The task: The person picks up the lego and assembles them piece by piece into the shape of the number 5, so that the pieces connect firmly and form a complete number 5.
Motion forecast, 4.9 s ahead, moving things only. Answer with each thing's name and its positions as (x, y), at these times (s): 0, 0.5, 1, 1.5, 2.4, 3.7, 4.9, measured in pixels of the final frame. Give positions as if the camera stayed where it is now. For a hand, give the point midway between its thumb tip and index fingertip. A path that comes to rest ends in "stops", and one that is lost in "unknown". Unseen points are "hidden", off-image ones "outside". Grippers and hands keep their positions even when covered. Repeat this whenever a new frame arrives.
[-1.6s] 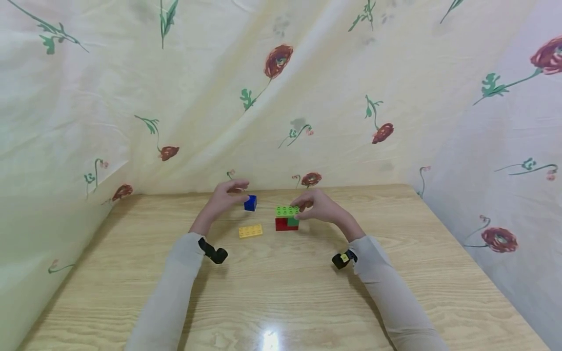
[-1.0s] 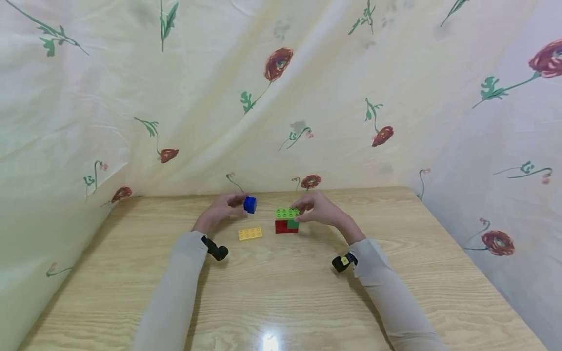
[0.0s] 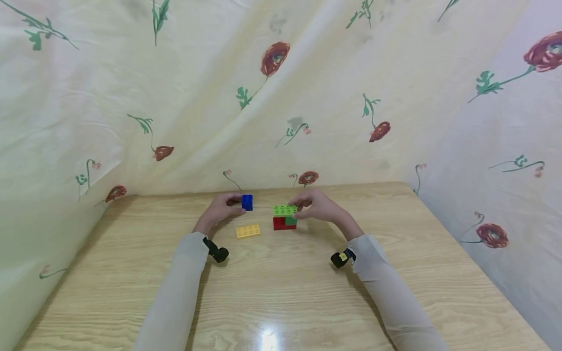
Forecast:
blue lego brick: (247, 203) (247, 199) (245, 196) (244, 194) (262, 189) (279, 203) (280, 205)
left hand: (254, 204) (253, 201) (251, 198) (251, 196) (268, 192) (286, 205) (287, 207)

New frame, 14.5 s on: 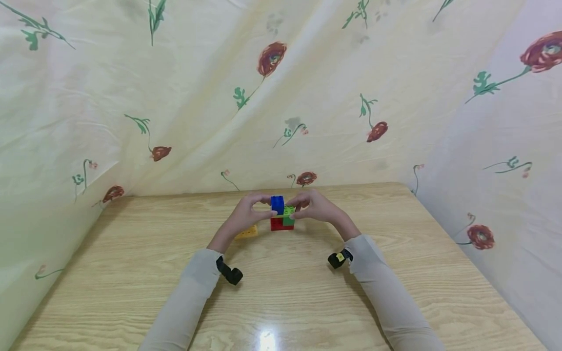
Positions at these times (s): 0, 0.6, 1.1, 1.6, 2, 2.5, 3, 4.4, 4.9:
left hand: (286, 208) (286, 208) (285, 207) (286, 207) (286, 207) (285, 207) (285, 207) (263, 217) (248, 230)

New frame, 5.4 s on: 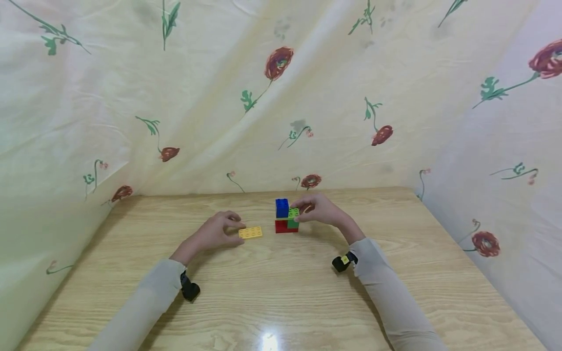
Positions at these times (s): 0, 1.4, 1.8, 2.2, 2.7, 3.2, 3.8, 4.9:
flat yellow lego plate: (250, 232) (251, 230) (251, 230) (249, 228) (248, 223) (247, 218) (251, 205) (266, 194)
left hand: (254, 234) (254, 234) (254, 232) (253, 230) (251, 226) (251, 220) (254, 210) (268, 198)

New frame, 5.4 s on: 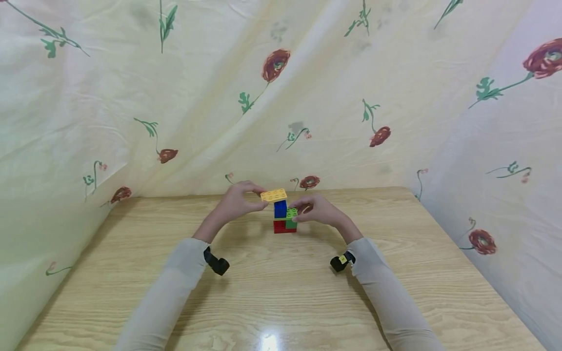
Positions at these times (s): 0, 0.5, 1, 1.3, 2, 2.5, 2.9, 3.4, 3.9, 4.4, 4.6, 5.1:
flat yellow lego plate: (273, 195) (280, 195) (285, 197) stops
left hand: (276, 199) (283, 200) (288, 201) stops

